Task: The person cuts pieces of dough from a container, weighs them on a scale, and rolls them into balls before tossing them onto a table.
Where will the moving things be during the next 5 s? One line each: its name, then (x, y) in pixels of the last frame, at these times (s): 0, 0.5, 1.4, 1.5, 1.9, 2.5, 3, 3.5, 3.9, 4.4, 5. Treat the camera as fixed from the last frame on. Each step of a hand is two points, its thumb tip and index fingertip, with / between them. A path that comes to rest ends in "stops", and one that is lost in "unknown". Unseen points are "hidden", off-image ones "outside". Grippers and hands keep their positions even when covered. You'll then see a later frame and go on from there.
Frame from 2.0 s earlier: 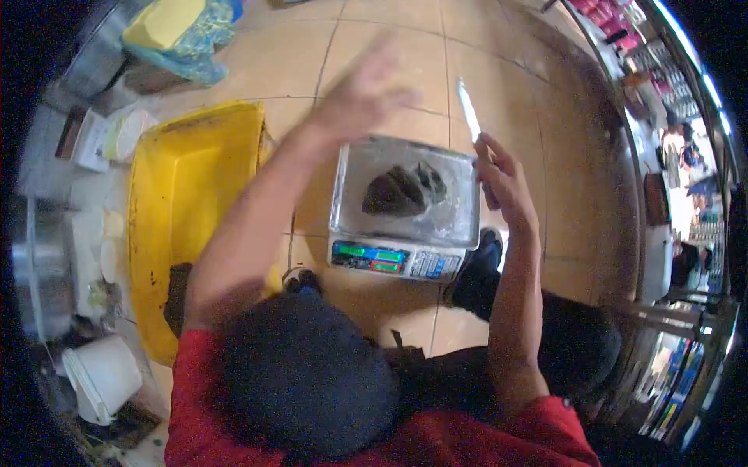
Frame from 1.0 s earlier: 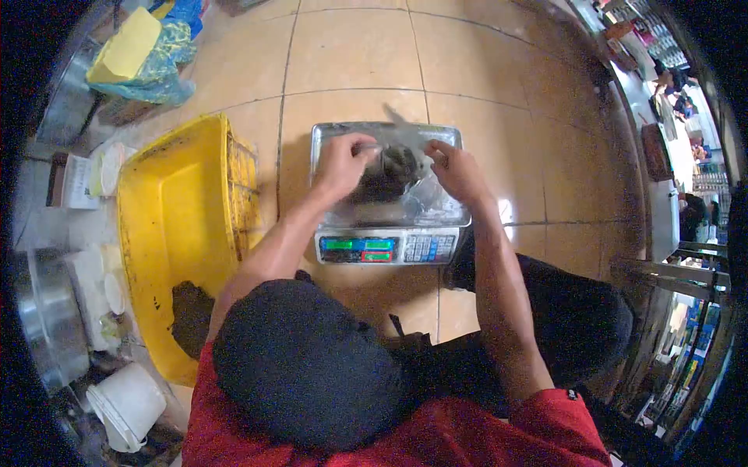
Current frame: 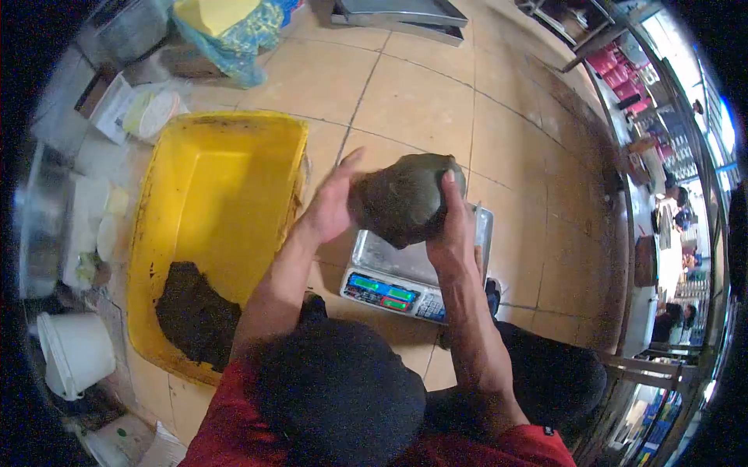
dark green dough portion: (406, 200) (358, 201) (202, 254) (204, 252) (260, 225) (406, 232) (463, 206) (440, 241) (447, 248) (476, 228) (395, 237)
left hand: (354, 170)/(377, 160) (294, 161)/(337, 168) (159, 246)/(176, 228) (161, 244)/(178, 225) (218, 202)/(244, 188) (433, 207)/(423, 208) (512, 150)/(500, 130) (477, 204)/(473, 173) (507, 221)/(510, 142) (504, 249)/(481, 212) (386, 205)/(396, 212)
right hand: (452, 172)/(433, 170) (399, 167)/(368, 168) (268, 199)/(292, 185) (263, 226)/(285, 216) (409, 248)/(425, 225) (427, 209)/(423, 215) (545, 246)/(485, 150) (456, 254)/(482, 225) (466, 222)/(482, 245) (522, 205)/(478, 175) (402, 206)/(418, 206)

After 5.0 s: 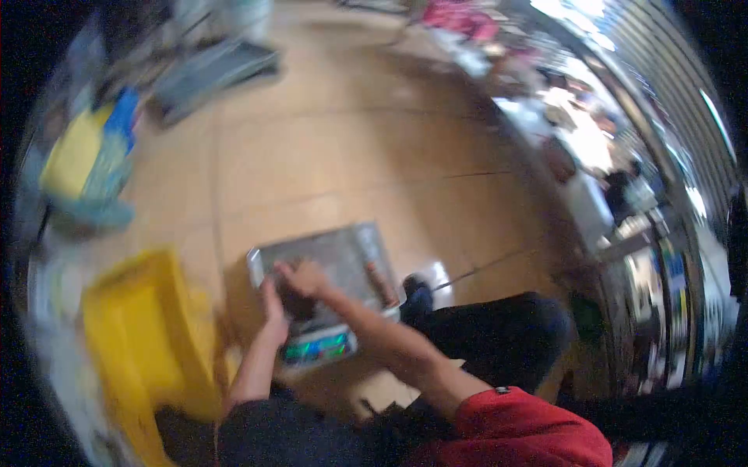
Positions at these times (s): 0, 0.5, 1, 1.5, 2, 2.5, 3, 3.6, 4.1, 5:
knife with wooden handle: (374, 266) (374, 266) (374, 266) (374, 266) (374, 258) (222, 290) (165, 378) (168, 378) (170, 379) (203, 443)
dark green dough portion: (297, 299) (304, 315) (591, 119) hidden hidden hidden hidden hidden hidden hidden
large dark dough mass: (187, 434) (187, 434) (187, 434) (187, 434) (187, 434) (193, 457) (207, 446) (210, 448) (199, 452) (182, 437)
left hand: (268, 280)/(285, 277) (278, 267)/(289, 266) (291, 207)/(292, 205) (247, 251)/(255, 247) (154, 397)/(151, 391) (236, 445)/(221, 441) (267, 445)/(256, 437) (264, 443)/(252, 432) (232, 453)/(232, 447) outside/(200, 462)
right hand: (281, 274)/(298, 263) (301, 291)/(315, 281) (609, 125)/(601, 121) (654, 102)/(664, 101) (371, 286)/(371, 272) (244, 321)/(231, 305) (189, 390)/(184, 376) (189, 390)/(186, 378) (190, 391)/(184, 378) (218, 428)/(204, 437)

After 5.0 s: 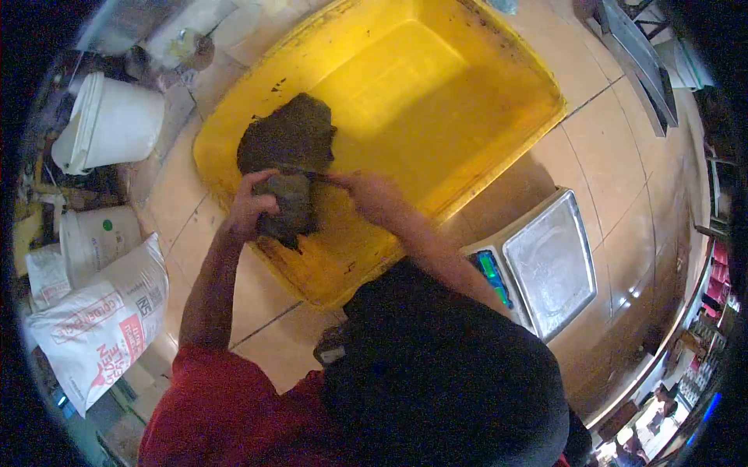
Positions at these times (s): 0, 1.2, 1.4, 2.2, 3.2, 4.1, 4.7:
knife with wooden handle: (318, 176) (632, 317) (625, 319) (575, 289) (588, 305) (573, 316) (573, 316)
dark green dough portion: (286, 208) (579, 297) (577, 295) (566, 282) (557, 279) (603, 255) (589, 219)
left hand: (274, 201)/(279, 175) (593, 330)/(628, 301) (662, 293)/(675, 253) (565, 272)/(565, 256) (507, 174)/(517, 151) (613, 232)/(631, 225) (590, 162)/(588, 156)
right hand: (357, 194)/(330, 175) (615, 328)/(625, 314) (609, 330)/(617, 318) (572, 311)/(572, 295) (576, 317)/(582, 310) (603, 284)/(590, 260) (636, 229)/(606, 195)

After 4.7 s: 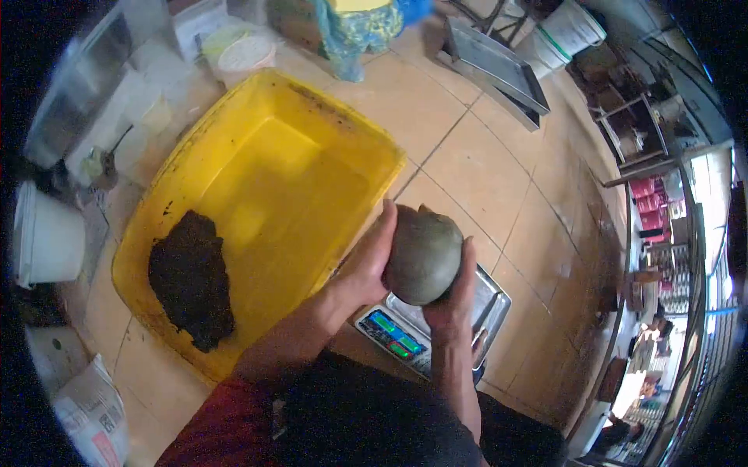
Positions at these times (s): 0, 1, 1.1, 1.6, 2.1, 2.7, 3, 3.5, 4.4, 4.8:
dark green dough portion: (422, 253) (255, 246) (259, 245) (418, 259) (461, 317) (539, 277) (507, 314) (518, 338) (430, 311) (560, 401)
left hand: (391, 209)/(404, 200) (202, 222)/(242, 206) (207, 224)/(247, 210) (395, 220)/(423, 226) (482, 285)/(474, 279) (564, 275)/(548, 243) (557, 268)/(548, 252) (562, 339)/(542, 330) (437, 270)/(448, 285) (472, 268)/(469, 279)
right hand: (478, 238)/(439, 224) (335, 226)/(360, 222) (346, 239)/(360, 241) (458, 290)/(452, 278) (490, 296)/(472, 295) (540, 288)/(548, 260) (517, 304)/(526, 309) (555, 314)/(535, 285) (449, 299)/(449, 306) (482, 325)/(484, 316)

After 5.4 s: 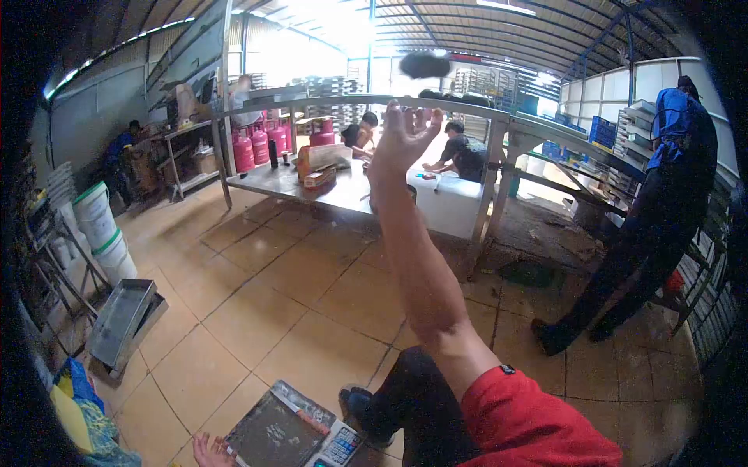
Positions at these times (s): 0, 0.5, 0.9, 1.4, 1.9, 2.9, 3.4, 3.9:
knife with wooden handle: (302, 413) (302, 413) (308, 396) (230, 443) outside outside outside outside
left hand: (207, 443)/(211, 434) (200, 463)/(206, 456) outside outside unknown
right hand: (389, 111)/(424, 110) (271, 265)/(274, 256) (309, 400)/(313, 403) (247, 453)/(237, 444) outside outside outside outside

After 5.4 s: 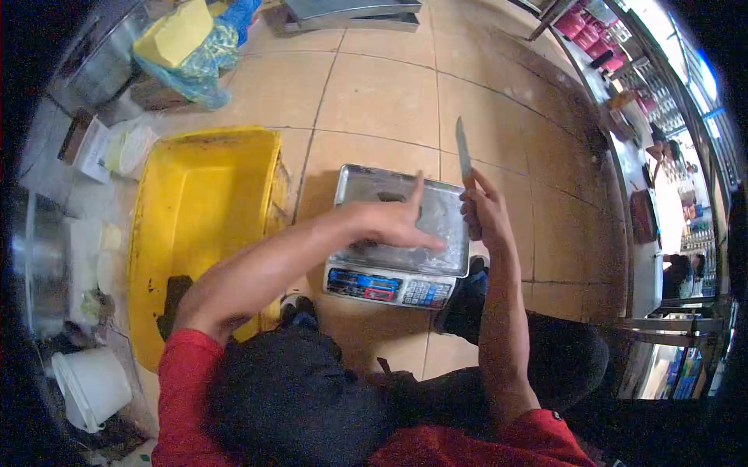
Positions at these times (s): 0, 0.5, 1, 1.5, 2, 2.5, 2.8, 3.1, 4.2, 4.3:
knife with wooden handle: (466, 170) (413, 211) (409, 221) (454, 221) stops
dark green dough portion: (376, 222) (387, 225) (389, 225) (391, 220) (348, 189) (302, 195) (280, 192) (186, 212) (188, 232) (206, 218)
left hand: (434, 238)/(410, 164) (371, 207)/(365, 177) (378, 217)/(372, 209) (406, 246)/(421, 234) (319, 183)/(323, 167) (267, 159)/(307, 157) (226, 166)/(266, 161) (160, 218)/(187, 195) (149, 246)/(177, 220) (161, 228)/(193, 206)
right hand: (469, 191)/(470, 172) (434, 227)/(427, 216) (435, 236)/(424, 224) (449, 243)/(451, 232) (378, 235)/(383, 220) (308, 172)/(314, 156) (318, 141)/(292, 155) (200, 147)/(216, 146) (367, 194)/(379, 175) (381, 214)/(400, 192)

